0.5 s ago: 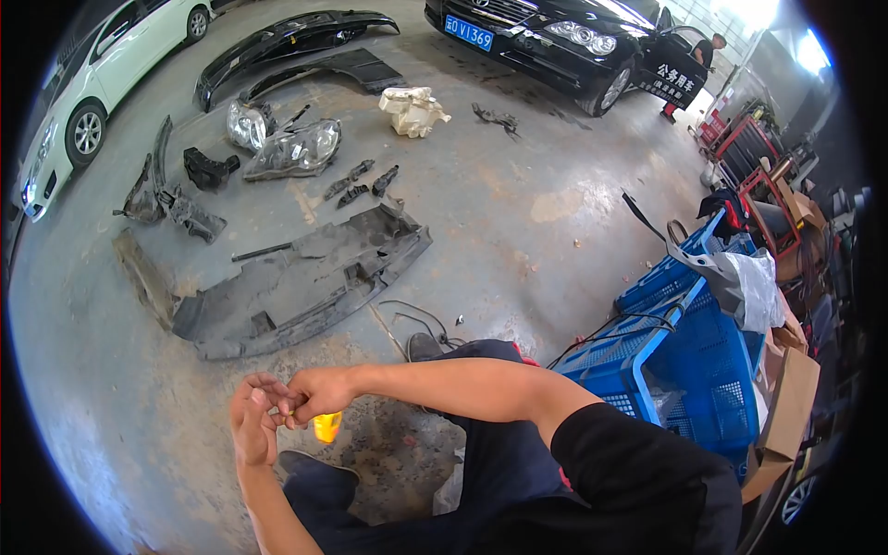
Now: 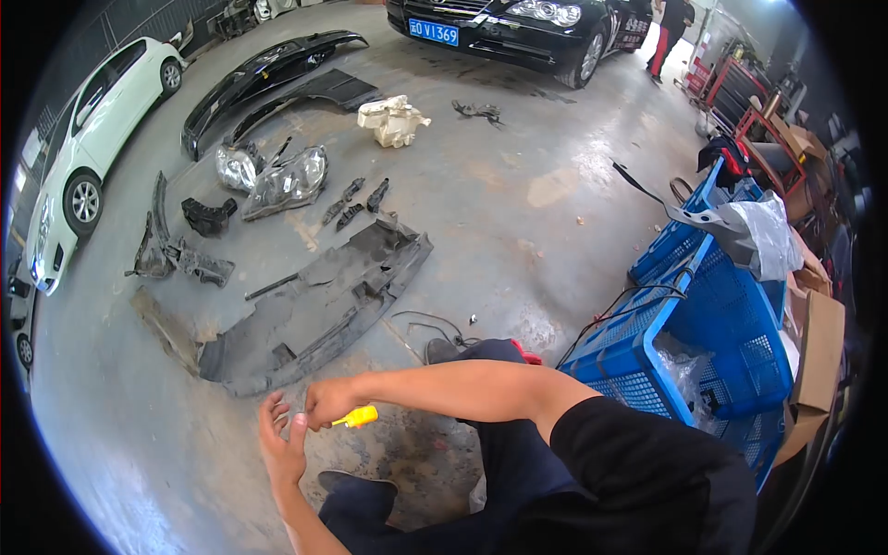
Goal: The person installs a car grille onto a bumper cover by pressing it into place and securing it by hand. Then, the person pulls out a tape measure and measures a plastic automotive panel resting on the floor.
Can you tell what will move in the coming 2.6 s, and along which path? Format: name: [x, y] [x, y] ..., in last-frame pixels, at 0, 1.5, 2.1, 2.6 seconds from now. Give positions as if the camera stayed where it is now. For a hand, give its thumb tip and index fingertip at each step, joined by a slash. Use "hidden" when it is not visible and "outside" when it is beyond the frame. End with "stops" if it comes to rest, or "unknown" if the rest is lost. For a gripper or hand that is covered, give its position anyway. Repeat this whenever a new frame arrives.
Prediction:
yellow-handled screwdriver: [357, 416] [349, 359] [330, 364] [329, 365]
left hand: [299, 416]/[279, 395] outside outside outside
right hand: [312, 427]/[326, 425] [305, 341]/[308, 347] [306, 328]/[306, 331] [305, 325]/[306, 330]

